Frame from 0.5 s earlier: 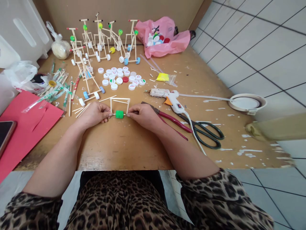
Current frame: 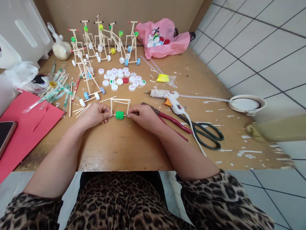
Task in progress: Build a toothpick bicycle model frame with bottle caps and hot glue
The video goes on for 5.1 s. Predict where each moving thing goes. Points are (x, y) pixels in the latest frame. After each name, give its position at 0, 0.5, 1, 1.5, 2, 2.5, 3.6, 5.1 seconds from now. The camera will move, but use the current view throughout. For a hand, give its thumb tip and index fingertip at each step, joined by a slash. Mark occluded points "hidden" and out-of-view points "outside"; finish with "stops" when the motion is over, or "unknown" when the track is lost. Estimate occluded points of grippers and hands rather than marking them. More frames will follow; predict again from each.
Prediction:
U-shaped wooden stick frame: (120, 103) (120, 103) (119, 106) (120, 106) (134, 100) (128, 101) (128, 108) (128, 108)
white hot glue gun: (171, 97) (171, 97) (171, 97) (171, 97) (171, 97) (171, 97) (171, 97) (169, 72)
left hand: (112, 115)/(110, 118) (112, 115)/(110, 118) (115, 116)/(109, 120) (120, 117)/(112, 119) (125, 120)/(117, 114) (120, 119)/(119, 113) (121, 118)/(118, 108) (115, 124)/(123, 119)
right hand: (127, 115)/(128, 118) (127, 115)/(128, 118) (128, 116)/(127, 119) (124, 113)/(129, 116) (128, 110)/(129, 110) (127, 114)/(127, 114) (148, 99)/(144, 95) (155, 89)/(163, 85)

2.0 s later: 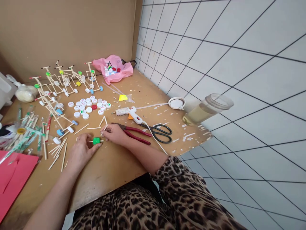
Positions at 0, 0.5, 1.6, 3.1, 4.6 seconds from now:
U-shaped wooden stick frame: (103, 122) (98, 125) (100, 131) stops
green bottle cap wheel with axle: (97, 141) (93, 139) (90, 139) (95, 144) (97, 144)
white hot glue gun: (131, 113) (131, 113) (131, 113) (117, 101) (131, 101)
left hand: (99, 142)/(92, 139) (94, 143)/(93, 138) (93, 144)/(90, 135) (91, 149)/(97, 142) (93, 150)/(99, 142)
right hand: (100, 132)/(100, 133) (99, 137)/(99, 137) (113, 120)/(110, 116) (110, 115)/(117, 109) (127, 111)/(125, 109)

